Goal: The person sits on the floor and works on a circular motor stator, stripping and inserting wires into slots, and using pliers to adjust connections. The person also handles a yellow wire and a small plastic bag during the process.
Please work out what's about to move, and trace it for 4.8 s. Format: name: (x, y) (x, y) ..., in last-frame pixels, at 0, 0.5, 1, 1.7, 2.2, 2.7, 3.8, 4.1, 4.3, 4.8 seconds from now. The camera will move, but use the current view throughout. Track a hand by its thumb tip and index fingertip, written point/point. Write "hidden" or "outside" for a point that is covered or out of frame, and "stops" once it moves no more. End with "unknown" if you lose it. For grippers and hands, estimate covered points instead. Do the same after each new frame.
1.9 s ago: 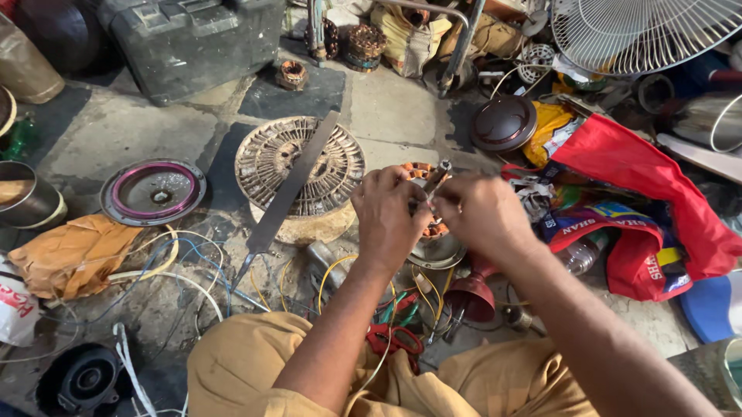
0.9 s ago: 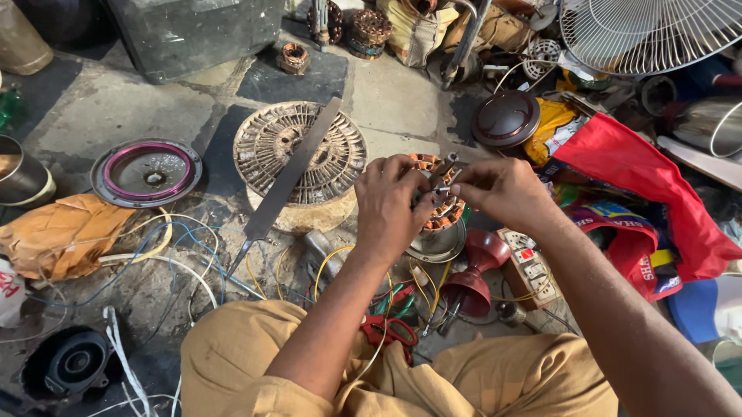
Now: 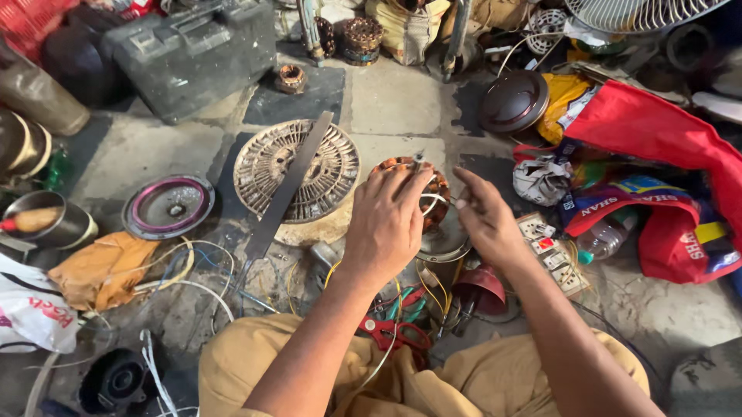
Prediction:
copper-wound motor stator: (415, 195) (398, 194) (399, 195) (401, 196) (400, 199) (406, 198) (402, 201) (403, 202) (407, 201) (398, 202)
left hand: (413, 205)/(425, 167) (410, 229)/(412, 211) (404, 235)/(403, 220) (397, 232)/(390, 213) (392, 235)/(372, 214) (383, 174)/(382, 158) (395, 147)/(394, 147) (405, 168)/(406, 156) (403, 168)/(400, 161) (398, 155)/(398, 148)
right hand: (459, 206)/(458, 174) (431, 212)/(422, 188) (420, 216)/(419, 200) (418, 231)/(415, 214) (415, 236)/(411, 220) (411, 234)/(410, 218) (405, 235)/(403, 220) stops

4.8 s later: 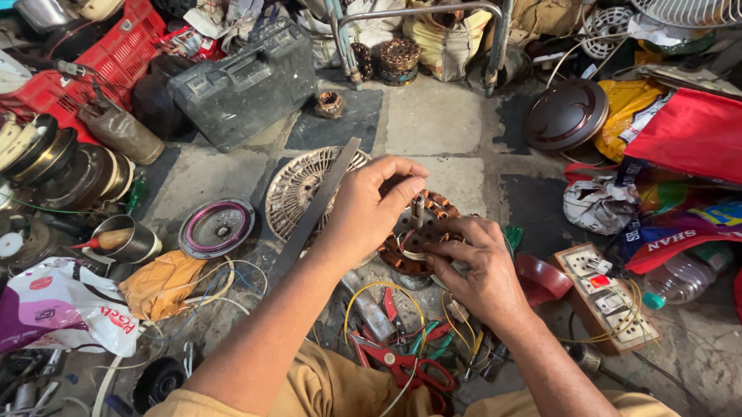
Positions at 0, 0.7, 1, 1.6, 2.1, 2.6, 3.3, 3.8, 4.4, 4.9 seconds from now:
left hand: (419, 183)/(421, 175) (420, 193)/(408, 188) (421, 187)/(413, 178) (419, 177)/(414, 177) (417, 177)/(414, 173) (411, 186)/(414, 172) (402, 202)/(397, 184) (325, 294)/(318, 279) outside (377, 389)/(381, 370)
right hand: (432, 263)/(429, 247) (431, 264)/(429, 245) (432, 263)/(427, 247) (433, 261)/(427, 244) (434, 261)/(428, 246) (434, 263)/(429, 247) (436, 256)/(433, 240) (720, 404)/(730, 399) (478, 307)/(488, 296) (450, 329)/(453, 321)

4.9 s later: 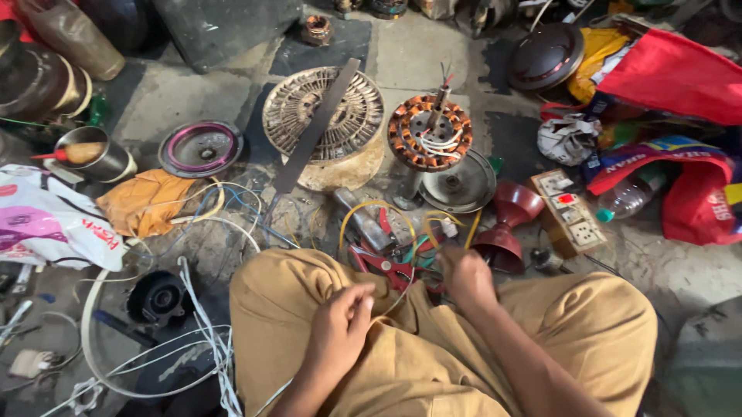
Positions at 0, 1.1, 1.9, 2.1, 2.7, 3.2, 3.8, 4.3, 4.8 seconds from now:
yellow wire leads: (383, 204) (468, 221) (306, 265) (288, 237) (311, 286) (112, 215) (166, 229) (235, 221) (307, 181)
dark red hourglass-shaped fan canopy: (506, 226) (506, 226) (506, 226) (506, 226) (506, 226) (506, 222) (454, 122) (421, 109) (421, 109)
left hand: (367, 302)/(370, 287) (457, 236)/(462, 207) (268, 238)/(275, 225) (273, 291)/(294, 253) (283, 263)/(310, 271) (158, 214)/(163, 224) (154, 268)/(171, 258) (210, 248)/(231, 244) (281, 225)/(294, 213)
right hand: (433, 251)/(435, 245) (485, 214)/(478, 204) unknown

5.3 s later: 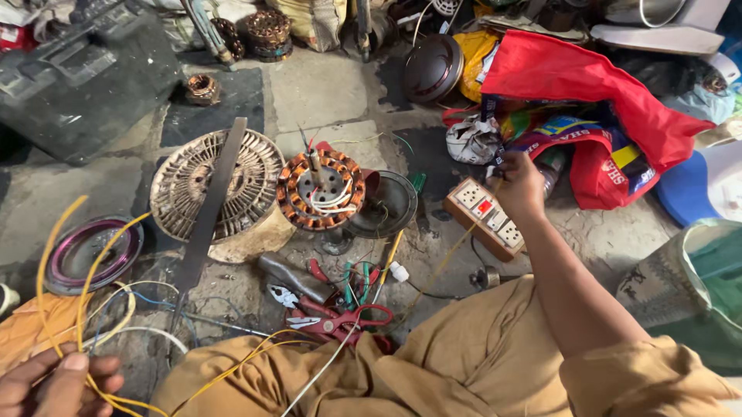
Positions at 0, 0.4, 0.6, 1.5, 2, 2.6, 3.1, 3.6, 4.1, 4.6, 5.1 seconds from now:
yellow wire leads: (81, 324) (102, 362) (143, 327) (230, 277) (250, 272) (265, 273) (265, 273) (261, 273) (253, 287) (298, 314) (290, 317)
left hand: (90, 338)/(93, 326) (83, 347)/(83, 338) (153, 333)/(147, 323) (183, 228)/(184, 203) (205, 199)/(198, 174) (227, 201)/(225, 180) (224, 203)/(223, 181) (224, 203)/(221, 180) (194, 224)/(185, 212) (240, 277)/(233, 270) (236, 283)/(229, 275)
right hand: (482, 167)/(497, 141) (465, 190)/(467, 173) (484, 193)/(474, 173) (437, 178)/(433, 168) (408, 166)/(411, 171) (408, 179)/(412, 182) (411, 178)/(418, 181) (395, 173)/(403, 172) (417, 167)/(422, 172) (413, 175)/(418, 177) (407, 174)/(412, 175)

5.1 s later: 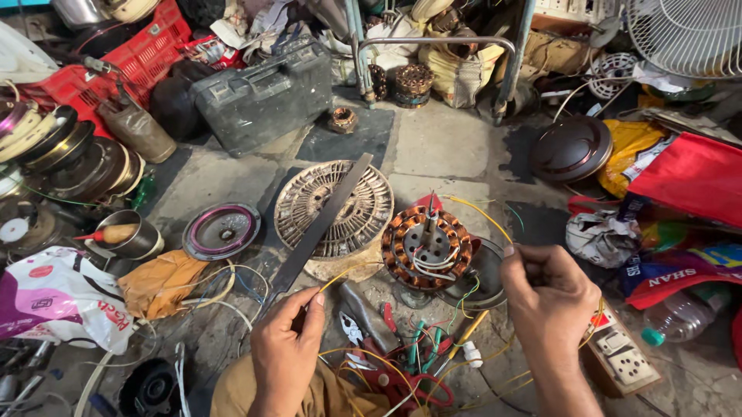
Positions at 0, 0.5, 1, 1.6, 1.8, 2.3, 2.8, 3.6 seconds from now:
yellow wire leads: (354, 350) (352, 347) (351, 347) (353, 348) (340, 312) (357, 300) stops
left hand: (318, 297)/(315, 288) (319, 297)/(314, 288) (318, 297)/(314, 287) (314, 288)/(310, 278) (320, 238)/(315, 227) (355, 211)/(352, 199) stops
right hand: (514, 251)/(519, 253) (511, 241)/(518, 244) (500, 239)/(509, 241) (518, 249)/(524, 252) (516, 248)/(524, 252) (513, 250)/(520, 253) (513, 250)/(521, 254) (506, 241)/(514, 246)

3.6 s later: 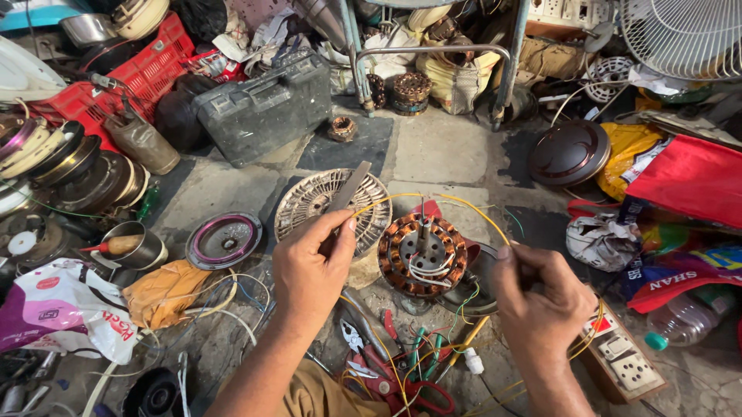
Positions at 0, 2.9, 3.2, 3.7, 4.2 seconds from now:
yellow wire leads: (357, 310) (312, 331) (324, 358) (323, 368) (296, 350)
left hand: (350, 223)/(346, 209) (292, 319)/(296, 316) (284, 321)/(289, 317) (285, 322)/(290, 321) (230, 310)/(232, 311)
right hand: (504, 247)/(512, 251) outside (600, 290)/(619, 271) (594, 291)/(609, 285) (603, 295)/(630, 289)

